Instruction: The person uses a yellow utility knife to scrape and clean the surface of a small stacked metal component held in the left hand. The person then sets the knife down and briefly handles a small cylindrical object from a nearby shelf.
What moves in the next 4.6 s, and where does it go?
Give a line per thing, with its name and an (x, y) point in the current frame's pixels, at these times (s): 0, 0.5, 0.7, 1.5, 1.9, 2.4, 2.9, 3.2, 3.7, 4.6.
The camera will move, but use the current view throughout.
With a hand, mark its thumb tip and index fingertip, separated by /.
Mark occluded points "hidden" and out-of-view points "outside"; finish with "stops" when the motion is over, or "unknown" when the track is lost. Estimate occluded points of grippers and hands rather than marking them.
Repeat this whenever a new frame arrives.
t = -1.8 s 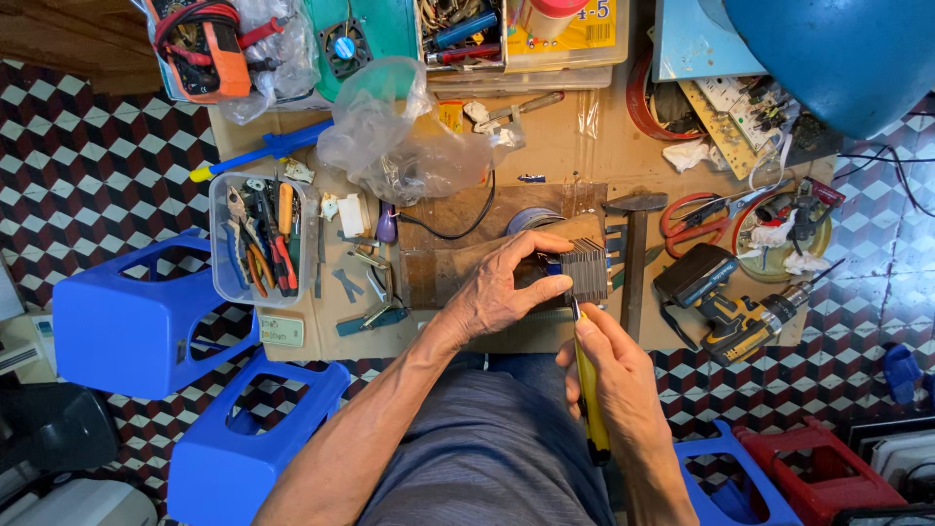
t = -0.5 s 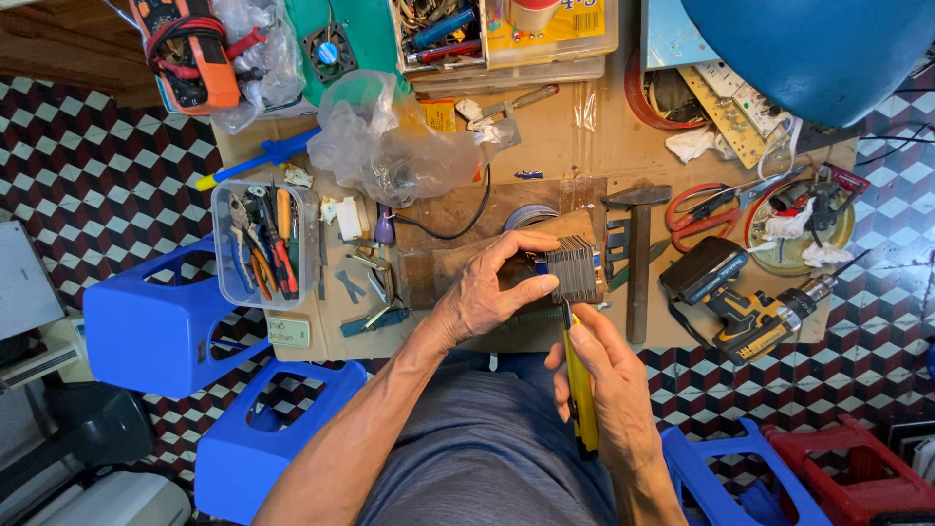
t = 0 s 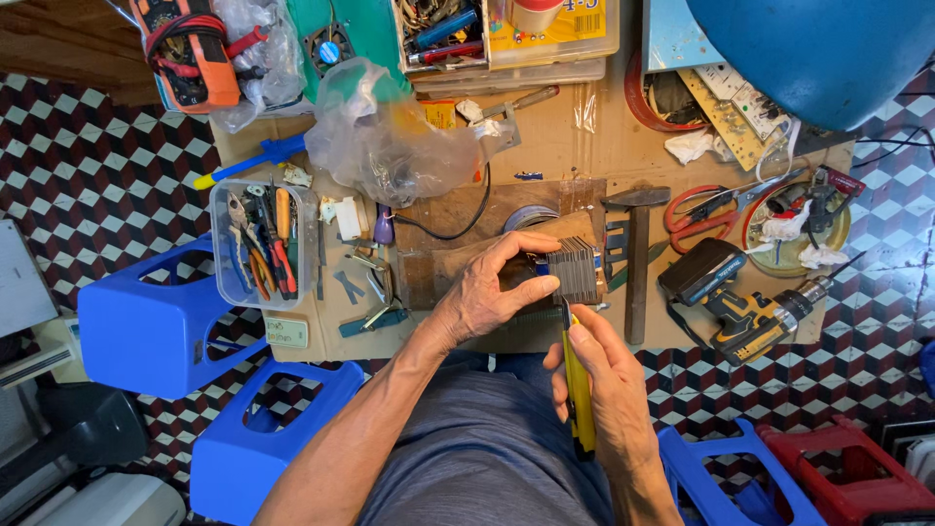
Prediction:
yellow utility knife: (577, 380) (574, 379) (576, 383) (573, 375) (574, 366) (575, 370) (571, 375) (579, 380) (575, 374) (574, 336)
left hand: (552, 285)/(552, 247) (550, 284)/(550, 246) (548, 285)/(549, 247) (549, 282)/(550, 243) (552, 281)/(552, 244) (550, 283)/(550, 245) (551, 282)/(550, 244) (552, 282)/(550, 245) (553, 282)/(551, 244) (556, 312)/(545, 238)
right hand: (577, 329)/(565, 305) (572, 326)/(560, 304) (579, 325)/(559, 305) (570, 331)/(563, 300) (567, 335)/(557, 327) (575, 321)/(556, 302) (574, 324)/(561, 302) (581, 324)/(563, 302) (572, 326)/(559, 303) (564, 324)/(551, 317)

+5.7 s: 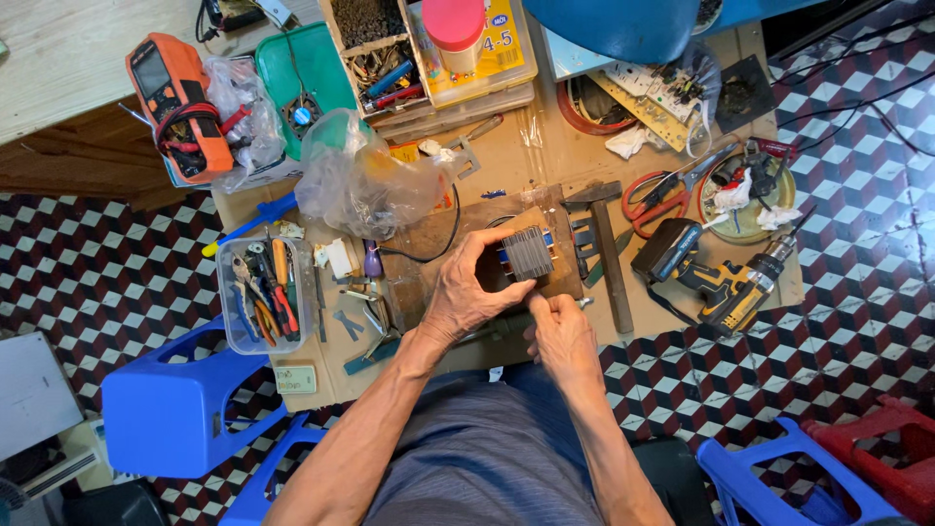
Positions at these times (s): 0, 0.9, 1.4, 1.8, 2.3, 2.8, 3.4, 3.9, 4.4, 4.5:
yellow utility knife: hidden (566, 305) (561, 319) (568, 318) (581, 320) (542, 306) (555, 301) (550, 270) (552, 278) (556, 285)
small transformer with stacked metal core: (527, 254) (515, 258) (507, 268) (511, 262) (526, 272) (500, 265) (501, 270) stops
left hand: (528, 283)/(507, 231) (493, 258)/(479, 257) (519, 299)/(479, 252) (522, 289)/(484, 244) (536, 289)/(509, 240) (512, 281)/(499, 240) (506, 275)/(499, 249) (505, 268)/(500, 248) stops
right hand: (531, 292)/(535, 316) (556, 310)/(571, 309) (555, 326)/(560, 307) (558, 321)/(557, 294) (547, 296)/(563, 310) (507, 285)/(538, 304) (511, 279)/(544, 305) (508, 259)/(553, 270) (500, 266)/(550, 270) (501, 268)/(553, 275)

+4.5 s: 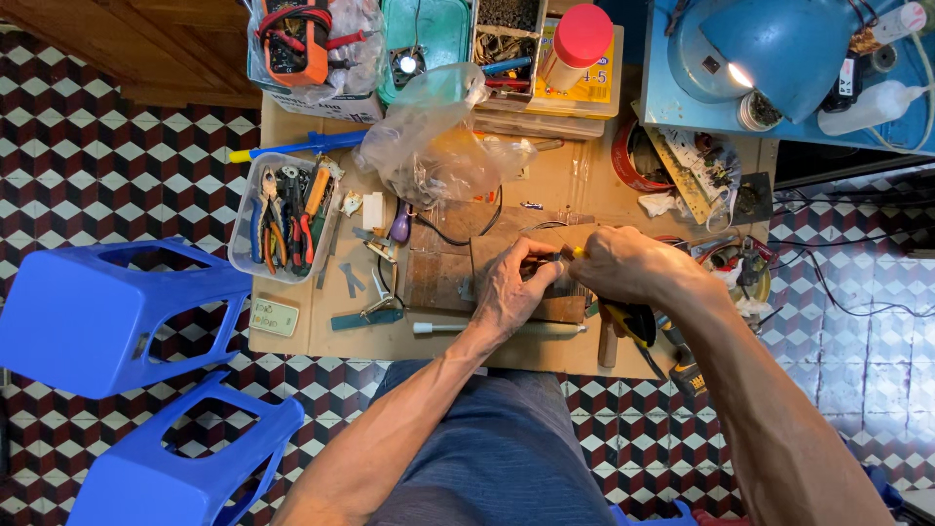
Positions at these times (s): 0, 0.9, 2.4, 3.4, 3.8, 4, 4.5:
yellow utility knife: (609, 292) (584, 327) (576, 322) (574, 318) (575, 309) (575, 308) (618, 318)
right hand: (566, 264)/(604, 285) (588, 292)/(578, 270) (583, 293)/(572, 273) (579, 291)/(570, 269) (576, 288)/(571, 267) (579, 286)/(570, 269) (611, 287)/(602, 282)

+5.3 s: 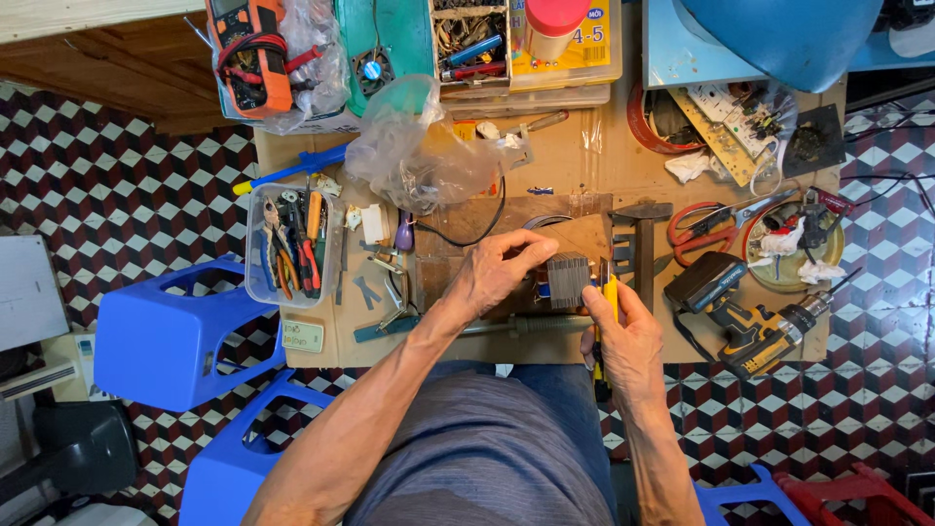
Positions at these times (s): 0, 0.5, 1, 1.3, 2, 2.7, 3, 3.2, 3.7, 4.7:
yellow utility knife: (605, 324) (602, 325) (602, 325) (602, 326) (600, 328) (601, 324) (623, 312) (655, 275) (658, 223) (654, 234)
small transformer with stacked metal core: (567, 282) (566, 280) (566, 279) (564, 280) (564, 282) (565, 283) (558, 276) (558, 276) (548, 291) (555, 284)
thin gray metal strip: hidden hidden hidden (552, 221) (536, 231) (578, 248) (563, 248) stops
left hand: (549, 248)/(549, 250) (546, 240)/(544, 241) (543, 231)/(543, 226) (544, 222)/(544, 227) (523, 201)/(533, 201) (560, 226)/(555, 222) (525, 220)/(526, 217) (506, 254)/(505, 226) (544, 316)/(528, 255) (532, 310)/(548, 254)
right hand: (590, 291)/(584, 284) (588, 290)/(581, 286) (589, 291)/(581, 286) (589, 291)/(579, 288) (588, 294)/(580, 286) (588, 294)/(584, 294) (631, 284)/(613, 283) (655, 273)/(650, 265) (633, 259)/(644, 229) (605, 280)/(605, 263)

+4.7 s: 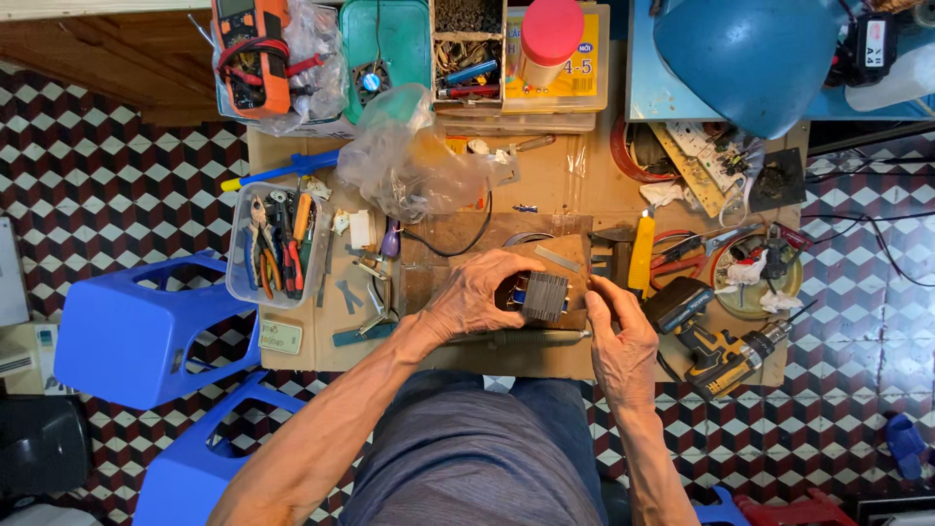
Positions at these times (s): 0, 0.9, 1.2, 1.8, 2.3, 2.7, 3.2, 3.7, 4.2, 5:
small transformer with stacked metal core: (544, 295) (533, 293) (529, 295) (517, 299) (516, 291) (537, 282) (546, 282) (560, 266) (584, 248) (584, 249)
small brown wooden board: (519, 282) (519, 282) (519, 282) (519, 282) (519, 282) (519, 282) (519, 282) (545, 258) (563, 244) (563, 244)
left hand: (520, 319)/(538, 265) (491, 332)/(478, 304) (499, 345)/(502, 298) (545, 328)/(493, 278) (539, 313)/(497, 267) (551, 303)/(527, 256) (551, 306)/(542, 249) (567, 295)/(557, 234) (586, 276)/(580, 218) (592, 273)/(582, 222)
right hand: (592, 294)/(592, 277) (532, 315)/(561, 275) (510, 313)/(553, 277) (559, 268)/(587, 252) (588, 270)/(592, 264) (629, 264)/(635, 250) (561, 323)/(550, 306) (591, 270)/(562, 254) (623, 294)/(614, 286) (616, 252)/(620, 251)

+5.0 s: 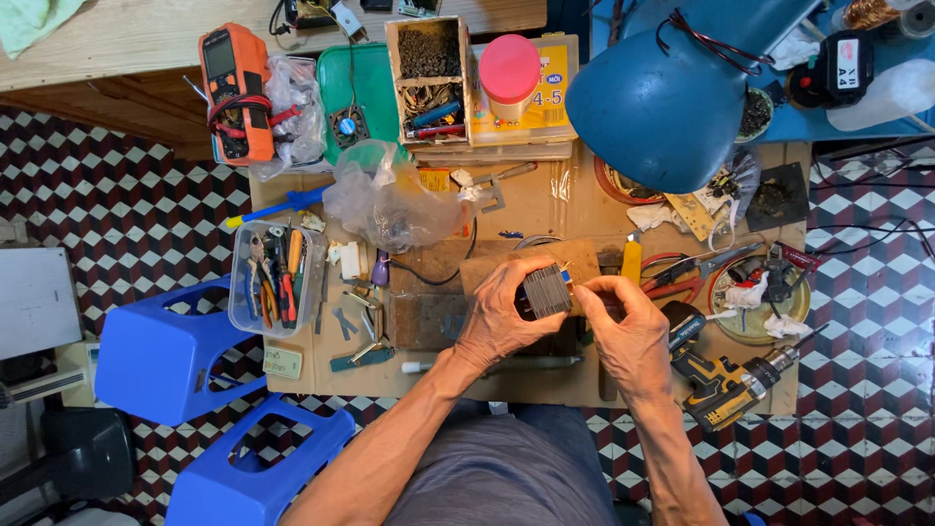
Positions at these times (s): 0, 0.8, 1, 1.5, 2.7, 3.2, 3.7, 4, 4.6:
right hand: (582, 292)/(588, 289) (573, 300)/(577, 288) (572, 305)/(576, 288) (568, 307)/(572, 288) stops

